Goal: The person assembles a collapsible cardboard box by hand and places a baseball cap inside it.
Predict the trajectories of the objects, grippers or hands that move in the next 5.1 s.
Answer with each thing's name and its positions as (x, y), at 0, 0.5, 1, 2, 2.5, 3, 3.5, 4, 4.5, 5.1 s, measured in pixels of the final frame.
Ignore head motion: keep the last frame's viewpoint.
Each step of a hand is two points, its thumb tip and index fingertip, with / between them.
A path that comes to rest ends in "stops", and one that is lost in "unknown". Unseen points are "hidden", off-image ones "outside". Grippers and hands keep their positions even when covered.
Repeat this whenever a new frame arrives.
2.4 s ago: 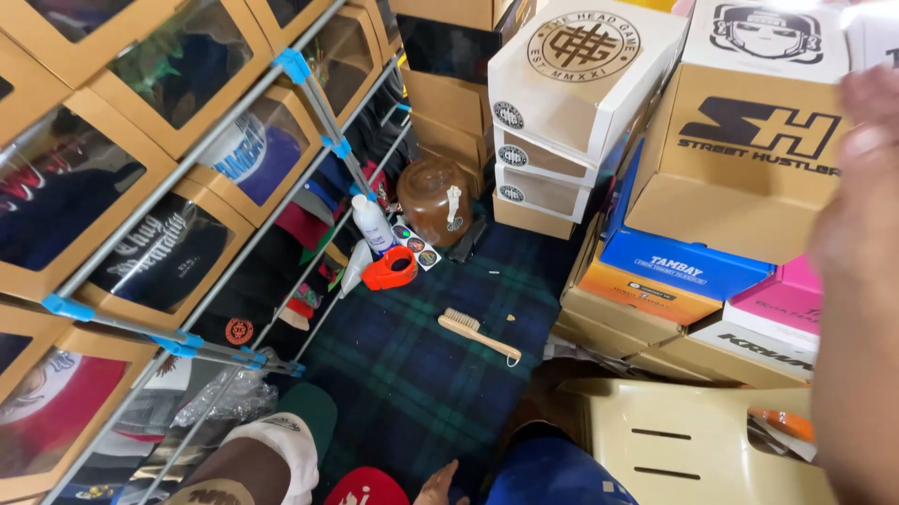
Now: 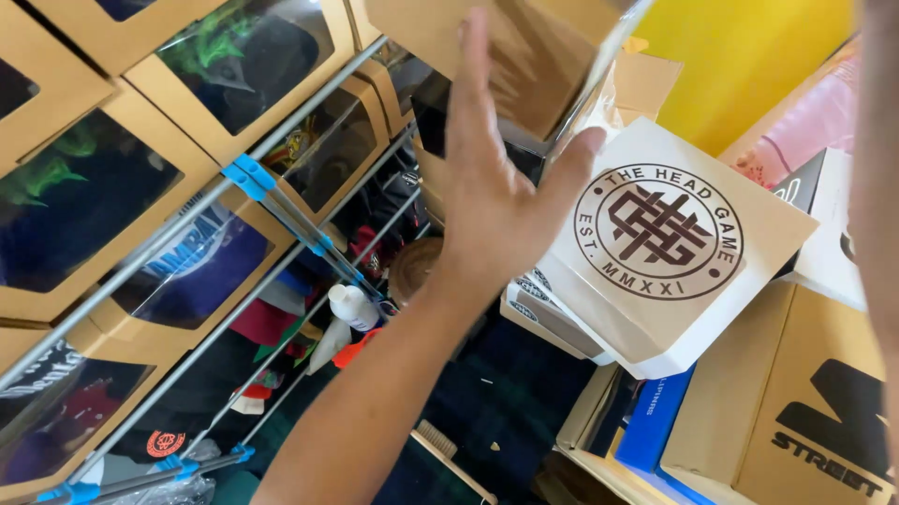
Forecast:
brown cardboard box with clear window: (513, 49) (359, 373) (480, 435) (539, 389) stops
black cap box with gold lettering: (438, 115) (438, 115) (438, 115) (438, 115) (589, 34) (228, 286) outside outside outside outside
left hand: (579, 139)/(474, 31) outside/(303, 500) outside/(417, 503) (511, 243)/(496, 211) (542, 90)/(504, 73) outside outside outside outside outside

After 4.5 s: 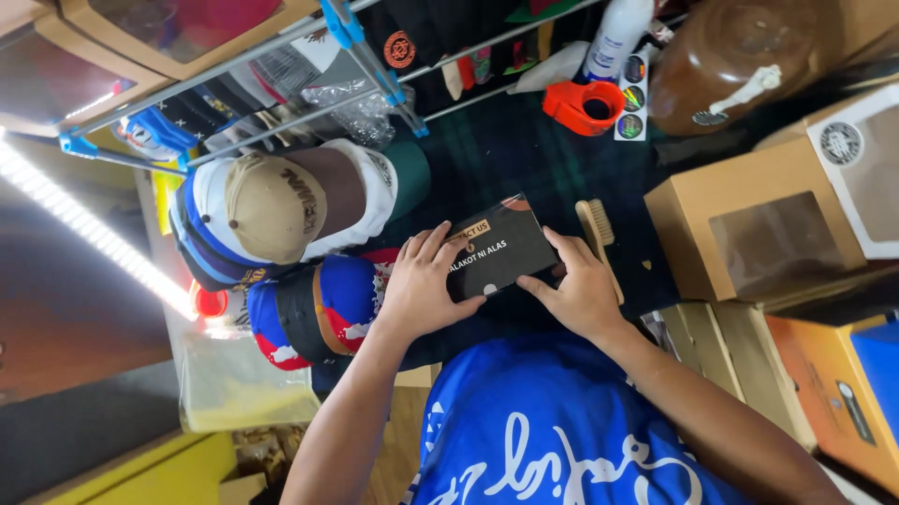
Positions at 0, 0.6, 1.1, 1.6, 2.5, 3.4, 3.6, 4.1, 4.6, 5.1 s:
black cap box with gold lettering: (492, 252) (495, 251) (517, 249) (507, 246) (505, 241) (489, 258) (494, 236) (497, 234) (503, 236) (509, 242)
left hand: (477, 301)/(462, 237) (482, 290)/(456, 229) (491, 294)/(464, 243) (463, 316)/(469, 248) (406, 241)/(419, 245) (453, 205)/(391, 171) (384, 216)/(365, 148) (366, 195)/(348, 139) (340, 169)/(345, 170) (427, 194)/(399, 175)
right hand: (520, 277)/(547, 230) (512, 276)/(556, 211) (493, 291)/(574, 244) (493, 284)/(559, 247) (532, 260)/(564, 221) (529, 241)/(537, 182) (545, 225)/(534, 179) (502, 214)/(543, 151) (578, 147)/(574, 153) (537, 169)/(535, 158)

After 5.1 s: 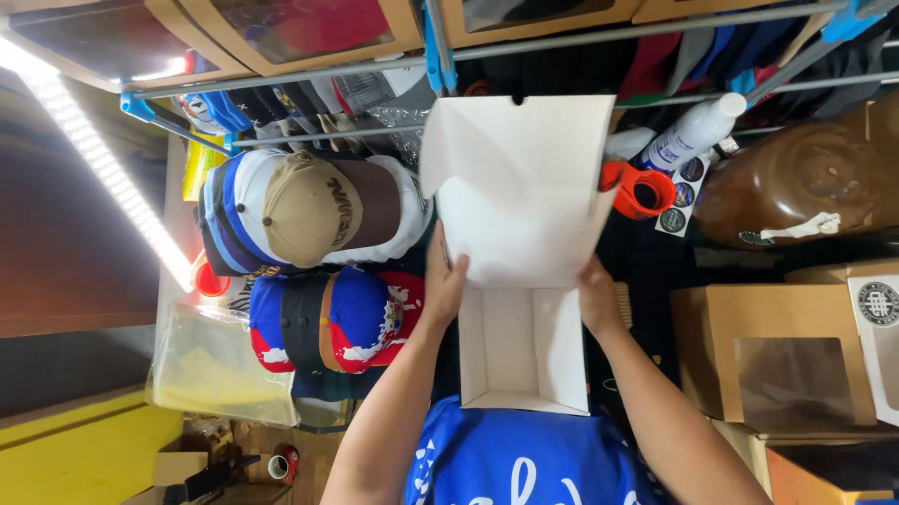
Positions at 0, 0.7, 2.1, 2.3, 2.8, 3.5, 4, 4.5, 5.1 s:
black cap box with gold lettering: (521, 302) (514, 290) (522, 281) (520, 277) (524, 269) (527, 268) (527, 272) stops
tan cap with brown brim: (326, 208) (326, 208) (326, 208) (326, 208) (326, 208) (326, 208) (341, 202) (465, 284) (559, 363)
left hand: (466, 251)/(442, 222) (473, 236)/(462, 230) (461, 316)/(470, 289) (463, 311)/(470, 285) (464, 321)/(471, 300) (477, 323)/(472, 299) (325, 241)/(266, 222) (426, 356)/(414, 335) (513, 391)/(526, 365)
right hand: (581, 259)/(577, 241) (549, 259)/(585, 239) (570, 322)/(567, 322) (558, 318)/(557, 319) (556, 317)/(551, 313) (525, 328)/(526, 322) (482, 372)/(501, 365) (491, 390)/(544, 355) (488, 401)/(592, 351)

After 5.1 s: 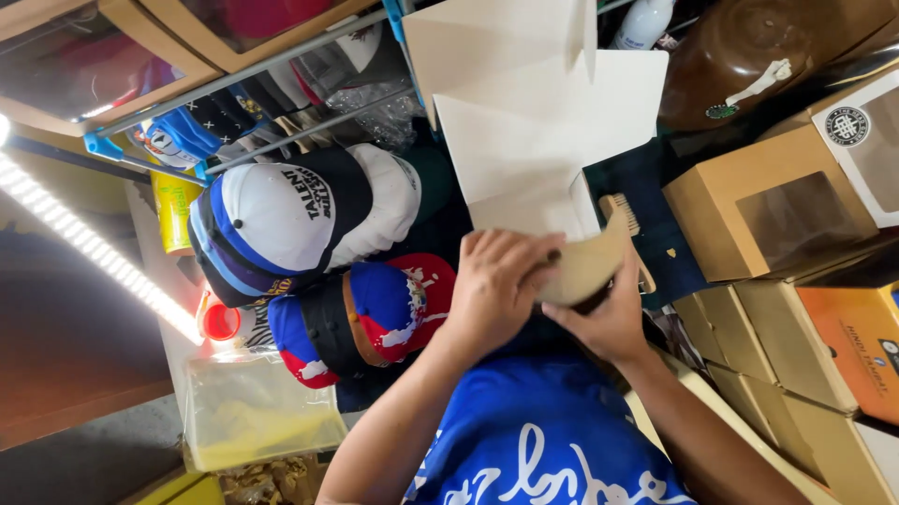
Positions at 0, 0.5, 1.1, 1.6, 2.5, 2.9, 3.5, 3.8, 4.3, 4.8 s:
tan cap with brown brim: (583, 264) (535, 250) (531, 237) (460, 218) (303, 202) stops
blue and red cap with white embroidery: (398, 304) (398, 304) (398, 304) (398, 304) (393, 292) (381, 285) (542, 229) (540, 237) (546, 230) (536, 231)
left hand: (559, 272)/(563, 243) (530, 223)/(536, 209) (529, 214)/(513, 182) (410, 239)/(404, 229) (345, 322)/(336, 314) (369, 337)/(325, 318) (534, 230)/(540, 202) (547, 208)/(552, 191) (537, 214)/(528, 188) (547, 271)/(532, 241)
right hand: (533, 314)/(611, 230) (571, 267)/(580, 222) (585, 255)/(581, 213) (503, 267)/(514, 207) (429, 264)/(447, 245) (411, 264)/(411, 253) (593, 275)/(590, 246) (597, 272)/(590, 250) (599, 271)/(588, 244) (582, 253)/(570, 218)

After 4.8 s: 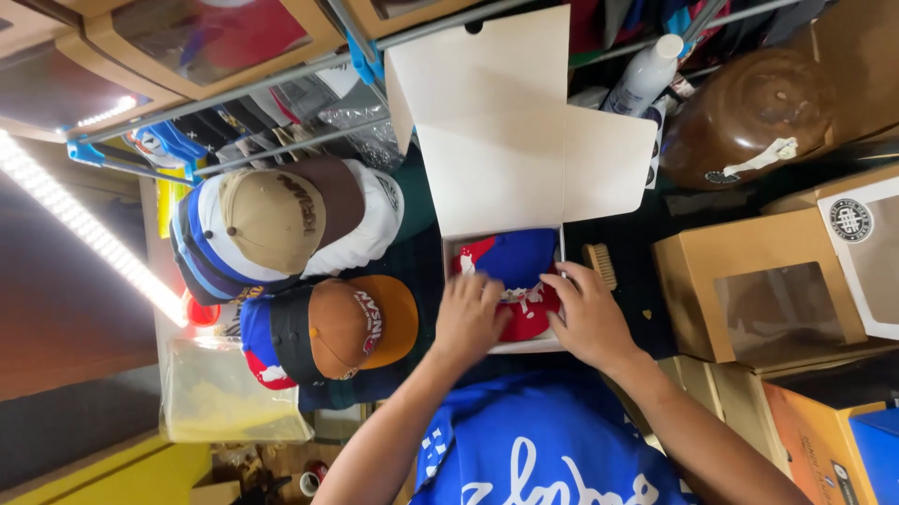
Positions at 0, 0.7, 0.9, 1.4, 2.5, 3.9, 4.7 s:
black cap box with gold lettering: (503, 257) (505, 260) (501, 261) (512, 267) (500, 271) (505, 273) (530, 334)
left hand: (513, 322)/(501, 290) (490, 347)/(493, 349) (488, 342)/(492, 344) (491, 347)/(495, 343) (467, 349)/(443, 323) (438, 274)/(418, 260) (456, 364)/(431, 310)
right hand: (550, 313)/(542, 275) (483, 289)/(493, 245) (488, 305)/(490, 245) (490, 304)/(485, 251) (551, 295)/(558, 271) (592, 265)/(607, 252) (577, 344)/(591, 315)

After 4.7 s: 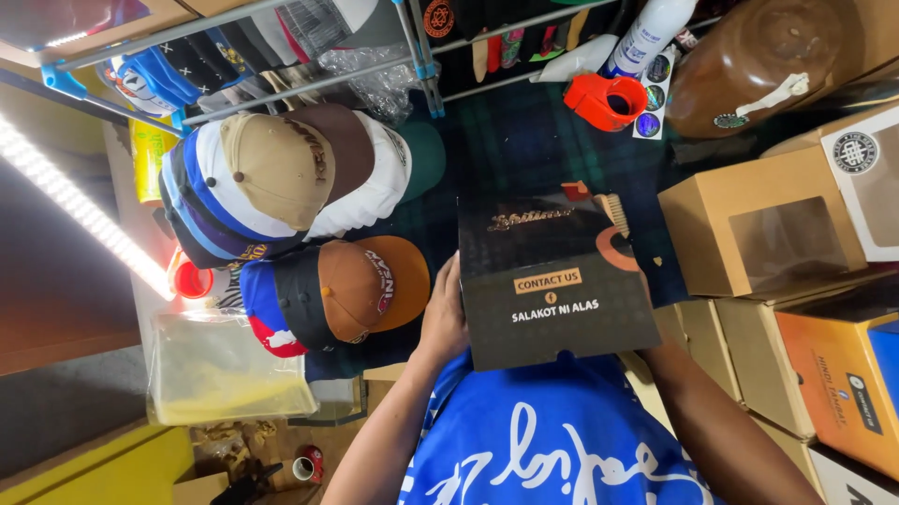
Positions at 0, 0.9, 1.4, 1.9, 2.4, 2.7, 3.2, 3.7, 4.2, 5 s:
black cap box with gold lettering: (551, 274) (515, 202) (509, 202) (494, 211) (497, 205) (501, 207) (501, 207) (498, 208) stops
left hand: (483, 304)/(457, 249) (428, 256)/(424, 229) (442, 231)/(427, 240) (443, 240)/(428, 251) (439, 244)/(432, 236) (443, 252)/(442, 246) (453, 258)/(443, 246) (451, 260)/(443, 248) (440, 265)/(439, 250) (445, 261)/(444, 245)
right hand: (598, 278)/(612, 248) (593, 175)/(586, 160) (572, 173)/(578, 189) (555, 205)/(561, 214) (556, 205)/(552, 209) (561, 201)/(559, 209) (567, 216)/(559, 219) (564, 232)/(566, 218) (565, 229)/(565, 211) (567, 233)/(569, 211)

